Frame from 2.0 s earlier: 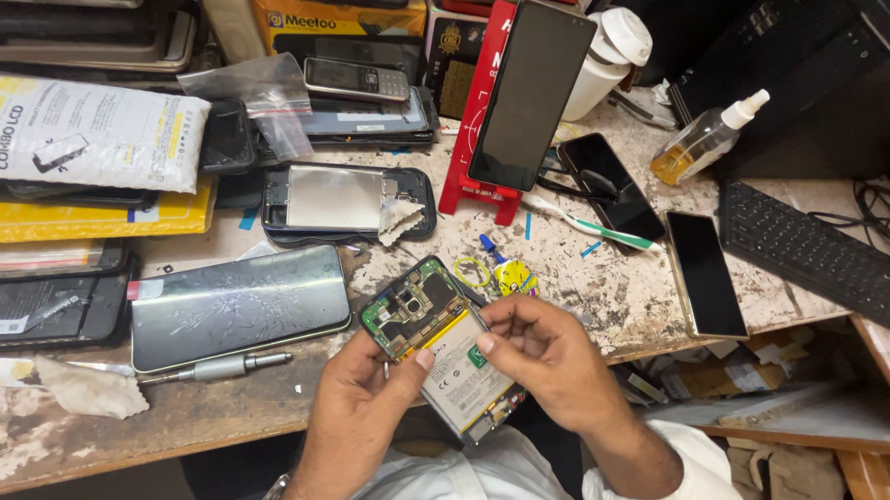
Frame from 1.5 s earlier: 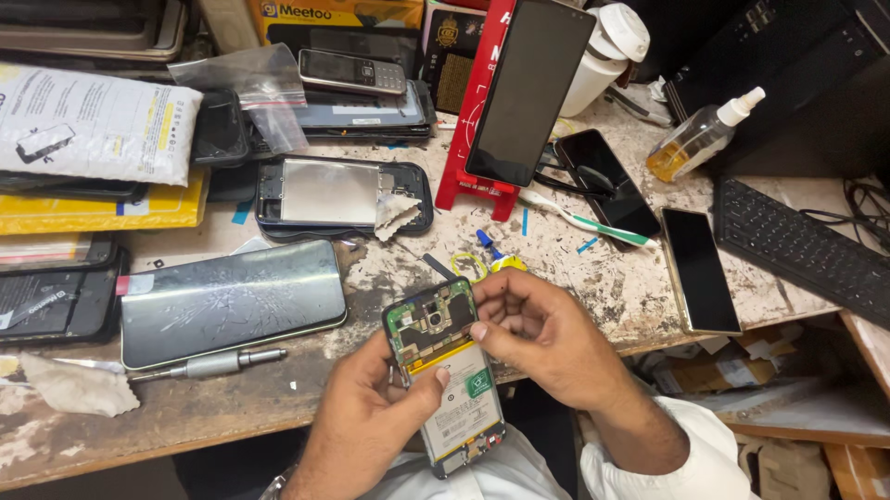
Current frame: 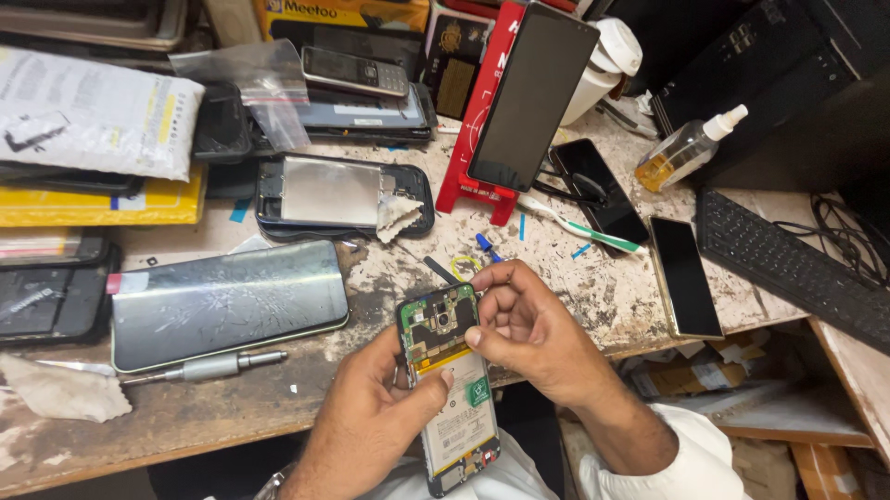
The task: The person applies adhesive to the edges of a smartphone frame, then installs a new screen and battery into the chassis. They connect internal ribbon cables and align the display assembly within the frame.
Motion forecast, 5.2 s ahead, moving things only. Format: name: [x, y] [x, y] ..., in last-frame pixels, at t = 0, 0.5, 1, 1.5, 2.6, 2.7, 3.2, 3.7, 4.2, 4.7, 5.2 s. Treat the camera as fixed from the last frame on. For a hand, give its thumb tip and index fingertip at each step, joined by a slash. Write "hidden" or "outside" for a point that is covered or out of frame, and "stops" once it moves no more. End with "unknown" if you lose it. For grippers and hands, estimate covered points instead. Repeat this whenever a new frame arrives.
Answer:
opened phone with exposed battery and circuit board: [449, 387] [362, 388] [349, 377] [351, 375] [389, 384] [415, 391] [444, 393] [416, 393] [390, 373] [359, 362] [377, 382]
blue-edged phone frame with silver panel: [335, 194] [335, 194] [335, 194] [339, 184] [405, 196] [416, 211] [448, 241] [543, 207] [556, 305] [537, 305] [624, 283]
small crumpled white cloth scrap: [398, 215] [398, 215] [398, 215] [398, 215] [438, 259] [445, 275] [440, 300] [434, 325] stops
left hand: [443, 380]/[451, 332] [352, 388]/[350, 339] [329, 374]/[325, 330] [332, 374]/[330, 330] [374, 385]/[378, 339] [399, 389]/[404, 342] [437, 387]/[442, 335] [381, 376]/[386, 335] [370, 363]/[360, 308] [334, 357]/[316, 298] [371, 361]/[362, 306]
right hand: [469, 336]/[469, 287] [436, 230]/[431, 198] [352, 168]/[354, 157] [353, 147]/[356, 143] [447, 192]/[434, 163] [455, 216]/[444, 189] [484, 245]/[477, 213] [574, 227]/[578, 199] [574, 288]/[590, 278] [559, 292]/[580, 291] [633, 267]/[645, 255]

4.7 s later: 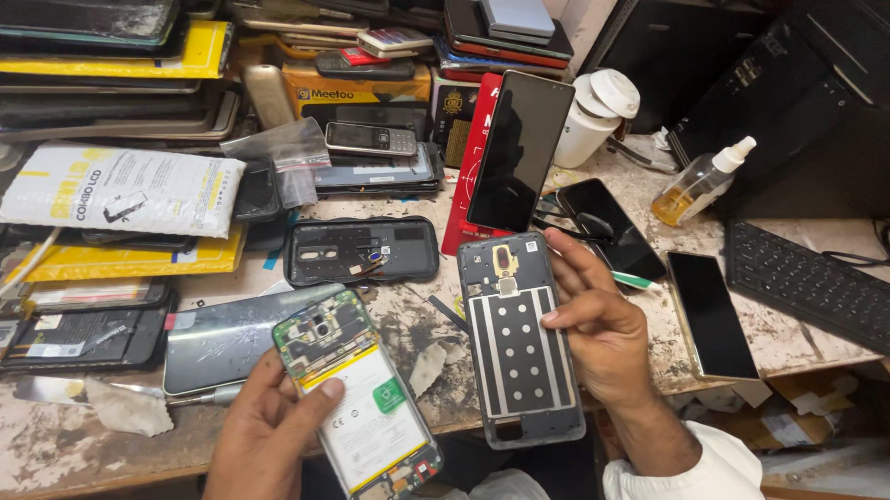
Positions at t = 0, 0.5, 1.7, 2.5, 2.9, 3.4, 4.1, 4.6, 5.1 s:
opened phone with exposed battery and circuit board: [357, 396] [372, 416] [374, 400] [295, 432] [195, 461] [195, 444] [241, 399] [299, 389] [368, 378]
blue-edged phone frame with silver panel: [519, 342] [618, 319] [518, 361] [355, 378] [229, 371] [229, 351] [317, 335] [372, 341] [432, 338]
left hand: [333, 390]/[322, 336] [364, 395]/[363, 343] [361, 381]/[380, 362] [276, 417]/[290, 387] [154, 444]/[159, 414] [156, 417]/[166, 391] [250, 385]/[250, 375] [312, 392]/[309, 370] [379, 375]/[380, 357]
right hand: [541, 328]/[555, 327] [627, 303]/[636, 290] [552, 360]/[567, 290] [385, 429]/[382, 435] [400, 248]/[396, 237] [353, 255]/[350, 246] [358, 254]/[353, 246] [417, 152]/[416, 147] [534, 319]/[530, 307]

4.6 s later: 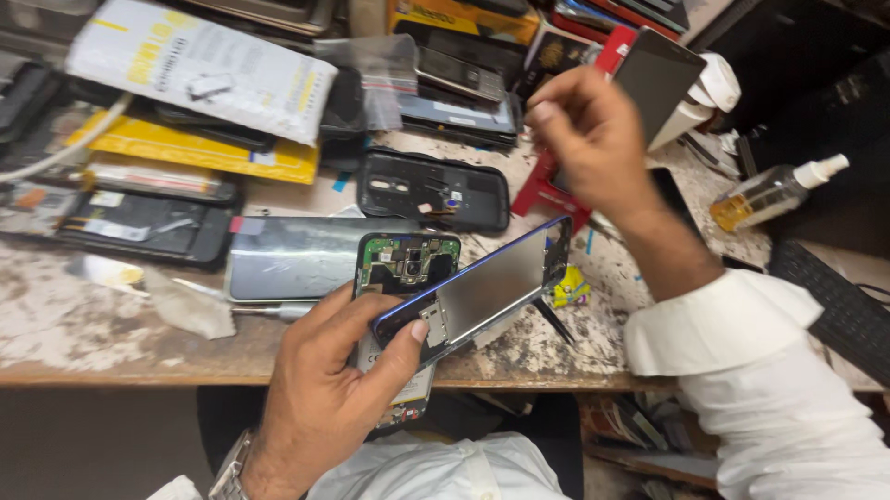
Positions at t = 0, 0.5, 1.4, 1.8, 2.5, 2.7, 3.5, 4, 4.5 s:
opened phone with exposed battery and circuit board: [400, 328] [458, 330] [458, 327] [456, 329] stops
blue-edged phone frame with silver panel: [476, 293] [524, 300] [515, 301] [513, 298] [512, 298] [512, 297] [513, 305] stops
thin metallic side button strip: hidden [616, 300] [503, 349] [501, 348] [503, 345] [504, 345] [509, 346] [508, 347] [501, 351]
left hand: [417, 334]/[410, 311] [472, 328]/[470, 311] [471, 330]/[467, 310] stops
right hand: [538, 106]/[539, 100] [645, 303]/[647, 290] [523, 354]/[522, 342] [520, 350]/[522, 340] [516, 352]/[525, 334] [514, 352]/[522, 338] [514, 357]/[534, 344] [515, 368]/[515, 350] [514, 363]/[523, 345]

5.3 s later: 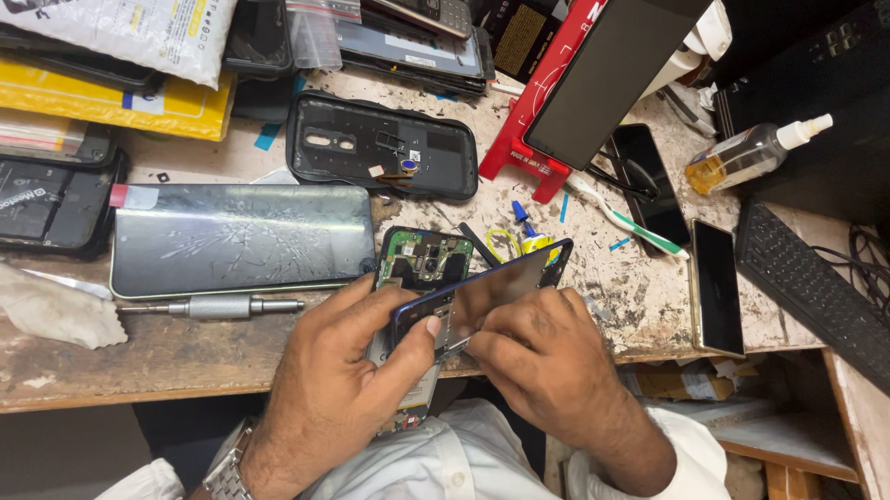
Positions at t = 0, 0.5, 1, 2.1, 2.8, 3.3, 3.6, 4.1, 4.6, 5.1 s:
blue-edged phone frame with silver panel: [483, 297] [480, 293] [482, 296] [486, 319] [481, 314] [481, 313] [485, 302] [486, 298] [479, 296] [478, 293]
right hand: [479, 363]/[475, 343] [476, 361]/[474, 341] [484, 356]/[497, 336] [498, 167]/[497, 154] [423, 173]/[422, 159] [436, 150]/[441, 135] [626, 209]/[640, 221] [484, 360]/[482, 345] [471, 359]/[468, 344] [470, 356]/[469, 343]

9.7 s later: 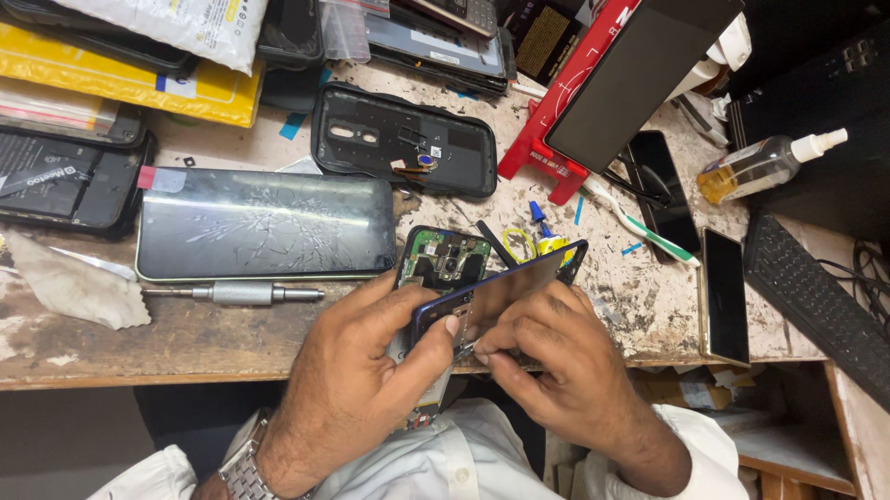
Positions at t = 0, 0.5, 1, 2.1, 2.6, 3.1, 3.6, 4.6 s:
right hand: [491, 360]/[489, 347] [488, 366]/[484, 348] [492, 361]/[495, 344] [488, 365]/[490, 348] [492, 369]/[508, 350] [487, 369]/[485, 350] [487, 370]/[485, 351] [501, 364]/[513, 344]

